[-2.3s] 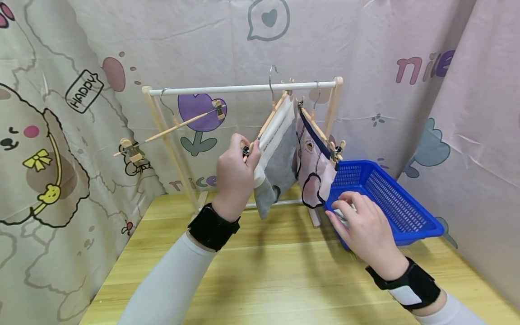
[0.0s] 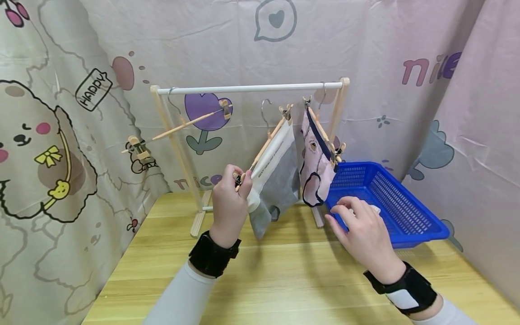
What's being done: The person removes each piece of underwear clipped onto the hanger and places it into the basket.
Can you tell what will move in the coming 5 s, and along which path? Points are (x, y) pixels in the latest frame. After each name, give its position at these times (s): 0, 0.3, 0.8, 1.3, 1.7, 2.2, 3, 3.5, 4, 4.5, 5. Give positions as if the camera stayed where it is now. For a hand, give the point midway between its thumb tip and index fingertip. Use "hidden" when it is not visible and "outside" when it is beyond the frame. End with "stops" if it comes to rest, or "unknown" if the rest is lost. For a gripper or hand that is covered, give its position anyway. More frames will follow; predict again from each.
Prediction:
wooden clip hanger: (267, 143) (266, 145) (263, 150) (262, 155) (263, 159) (260, 162) (260, 164) (261, 166) (264, 170) (266, 176) (270, 191)
gray underwear with white waistband: (275, 181) (274, 183) (270, 187) (271, 194) (271, 197) (269, 201) (269, 205) (266, 209) (266, 215) (265, 223) (267, 238)
left hand: (249, 175) (246, 180) (242, 186) (239, 192) (238, 197) (234, 202) (228, 207) (225, 211) (220, 218) (210, 220) (208, 225)
right hand: (337, 218) (335, 219) (334, 220) (334, 220) (334, 220) (333, 220) (323, 211) (315, 201) (315, 196) (324, 184) (334, 173)

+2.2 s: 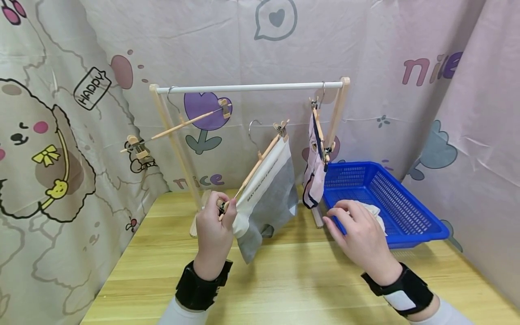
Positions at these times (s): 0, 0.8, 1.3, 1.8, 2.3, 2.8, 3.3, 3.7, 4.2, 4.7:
wooden clip hanger: (259, 162) (259, 164) (260, 166) (263, 170) (265, 176) (269, 191) (274, 202) (272, 205) (272, 204) (276, 205)
gray underwear with white waistband: (269, 201) (268, 205) (266, 210) (266, 216) (265, 224) (266, 238) (270, 249) (267, 248) (270, 250) (273, 248)
left hand: (233, 202) (227, 207) (224, 211) (219, 218) (209, 220) (206, 225) (206, 230) (206, 228) (206, 222) (212, 218)
right hand: (333, 220) (323, 211) (314, 201) (315, 196) (324, 184) (334, 173) (335, 170) (327, 185) (331, 186) (337, 190)

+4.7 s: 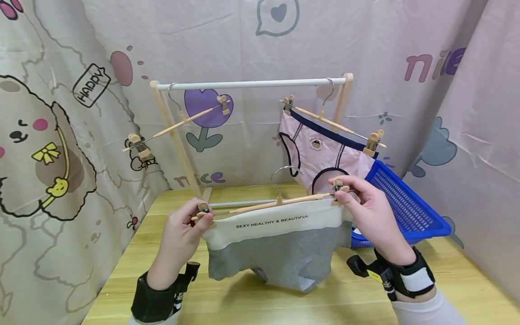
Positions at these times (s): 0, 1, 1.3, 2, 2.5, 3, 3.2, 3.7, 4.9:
wooden clip hanger: (279, 202) (278, 200) (276, 201) (274, 205) (271, 209) stops
gray underwear with white waistband: (276, 246) (281, 244) (285, 245) (291, 247) stops
left hand: (215, 216) (214, 205) (239, 220) (274, 209) (280, 212) (277, 213) stops
right hand: (340, 187) (338, 191) (335, 193) (332, 199) (328, 202) (325, 204) stops

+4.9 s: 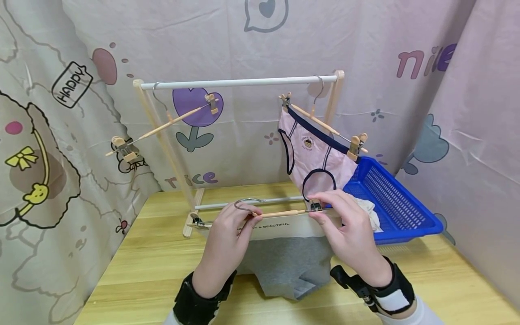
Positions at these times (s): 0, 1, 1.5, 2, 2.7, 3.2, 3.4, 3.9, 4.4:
wooden clip hanger: (259, 215) (260, 215) (260, 216) (259, 216) (265, 222) (269, 227) (270, 229) (272, 228) (276, 229)
gray underwear with white waistband: (280, 255) (248, 275) stops
left hand: (266, 219) (267, 220) (266, 219) (267, 220) (272, 227) (275, 232) (276, 232) (278, 233) (261, 224)
right hand: (315, 207) (317, 208) (315, 206) (311, 200) (277, 244) (276, 236) (277, 235) (277, 235) (281, 234)

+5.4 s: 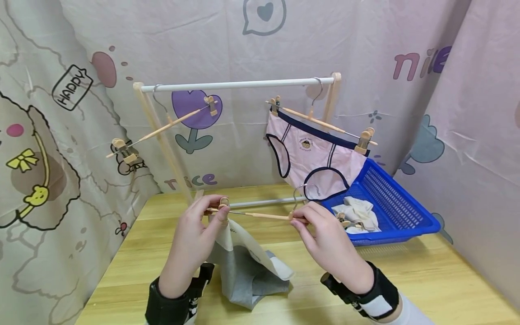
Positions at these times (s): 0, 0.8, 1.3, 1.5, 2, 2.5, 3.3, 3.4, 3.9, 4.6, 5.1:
gray underwear with white waistband: (245, 268) (246, 266) (248, 267) (249, 268) (250, 268) (250, 269) (245, 286) stops
left hand: (229, 206) (236, 203) (239, 206) (239, 206) (241, 208) stops

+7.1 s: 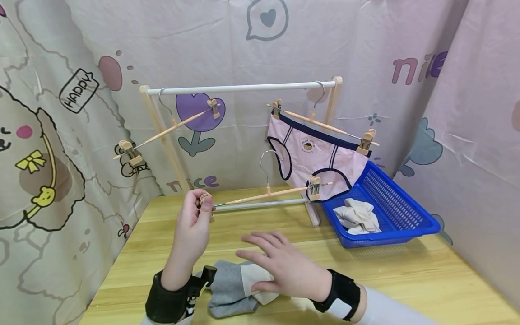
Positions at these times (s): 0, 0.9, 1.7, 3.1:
gray underwear with white waistband: (240, 286) (240, 286) (248, 286) (255, 282)
right hand: (246, 276) (245, 297) (247, 300) (252, 298)

